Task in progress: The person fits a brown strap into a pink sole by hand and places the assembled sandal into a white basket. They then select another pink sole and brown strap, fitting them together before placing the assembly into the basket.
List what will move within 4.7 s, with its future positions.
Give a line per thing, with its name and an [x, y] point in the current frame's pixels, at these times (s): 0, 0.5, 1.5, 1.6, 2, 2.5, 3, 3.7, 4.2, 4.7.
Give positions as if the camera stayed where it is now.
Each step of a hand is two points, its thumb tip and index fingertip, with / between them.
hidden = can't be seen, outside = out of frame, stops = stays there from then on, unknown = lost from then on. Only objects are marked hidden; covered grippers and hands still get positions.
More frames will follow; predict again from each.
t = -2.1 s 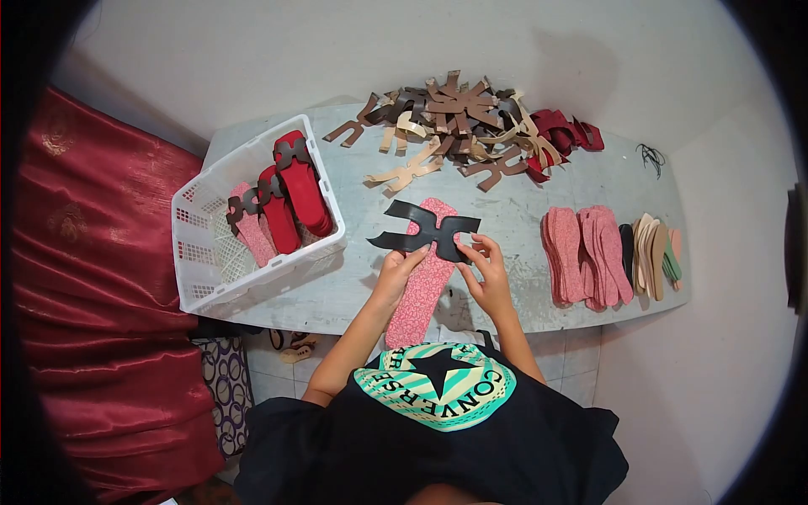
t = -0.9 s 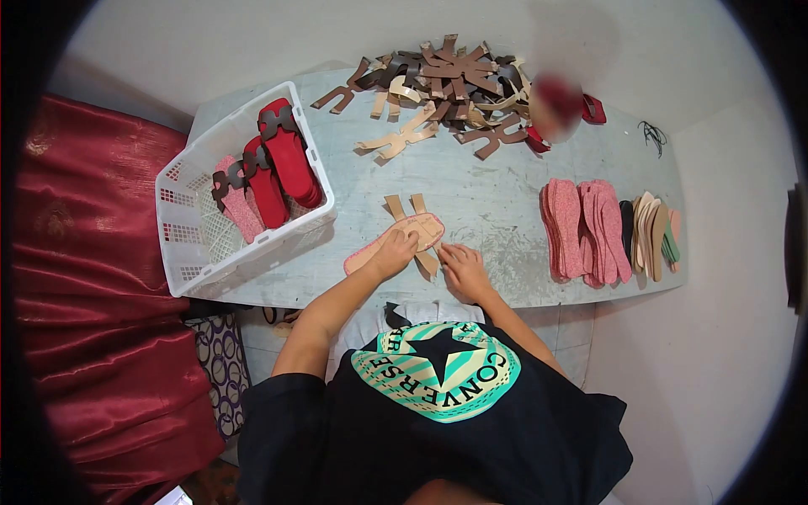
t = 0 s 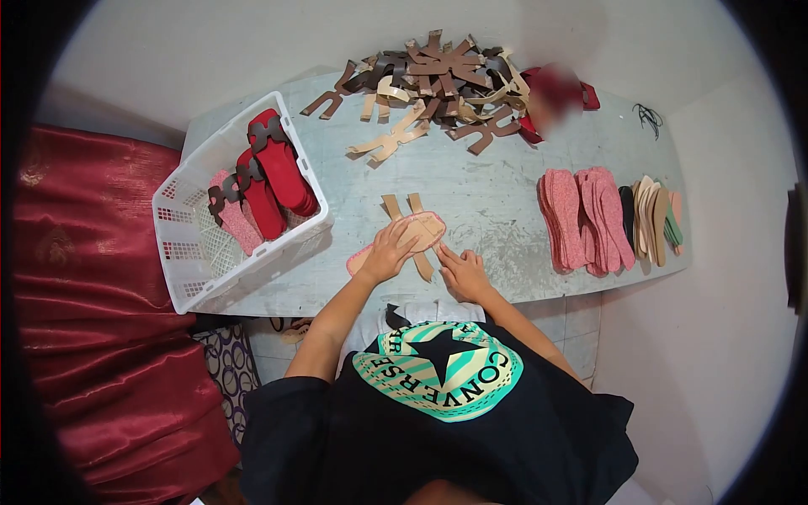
right hand: [444, 272]/[440, 252] [450, 265]/[449, 251] [434, 240]/[434, 238] [429, 234]/[429, 233] [425, 231]/[428, 230] [428, 231]/[429, 230] [426, 231]/[443, 217] [437, 254]/[434, 239] stops

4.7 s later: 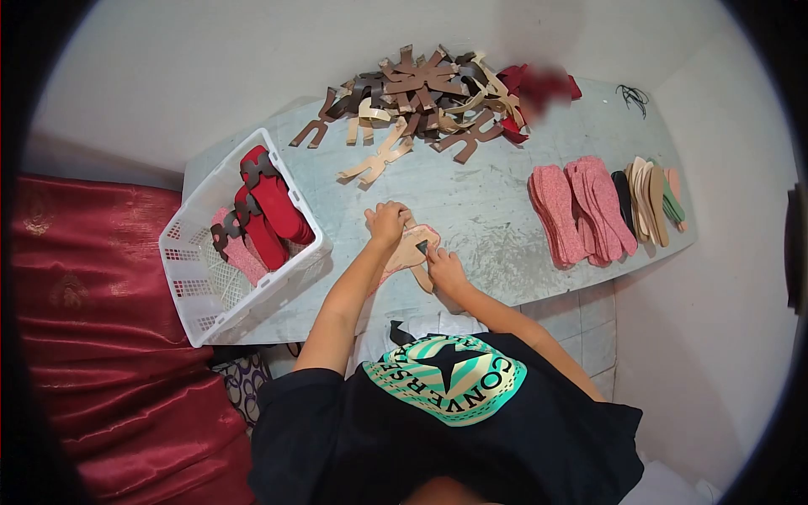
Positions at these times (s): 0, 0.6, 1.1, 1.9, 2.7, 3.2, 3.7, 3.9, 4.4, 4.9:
left hand: [409, 217]/[405, 208] [409, 221]/[411, 222] [418, 239]/[421, 230] [418, 244]/[419, 230] [422, 269]/[412, 242] [437, 299]/[422, 264] [418, 281]/[420, 268] [410, 269]/[413, 262] [414, 262]/[409, 255] [405, 247]/[399, 244]
right hand: [433, 268]/[430, 252] [434, 270]/[430, 252] [434, 271]/[430, 253] [434, 273]/[431, 257] [433, 261]/[428, 248] [428, 255]/[421, 241] stops

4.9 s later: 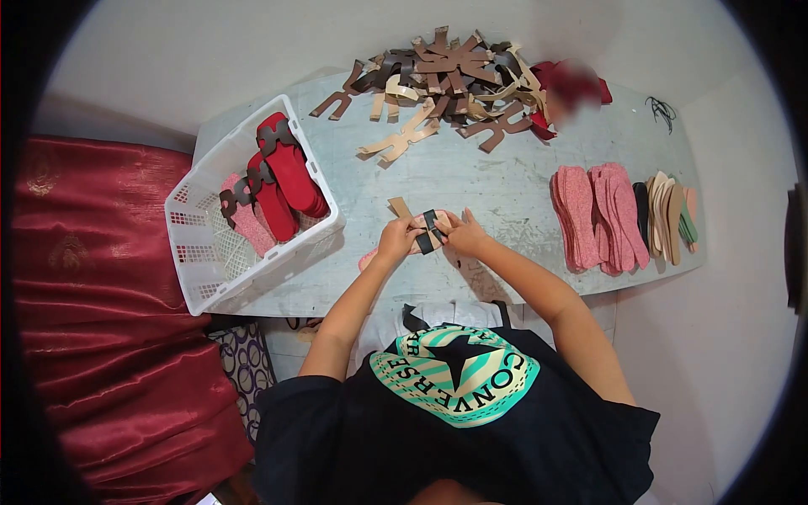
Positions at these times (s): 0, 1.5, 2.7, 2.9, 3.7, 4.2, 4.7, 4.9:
left hand: [421, 231]/[416, 228] [420, 227]/[407, 226] [422, 236]/[424, 222] [421, 230]/[412, 221] [415, 224]/[409, 222] [436, 262]/[429, 246] [424, 234]/[416, 237] [422, 232]/[413, 235]
right hand: [444, 243]/[436, 227] [442, 254]/[442, 243] [449, 247]/[446, 243] [447, 244]/[440, 240] stops

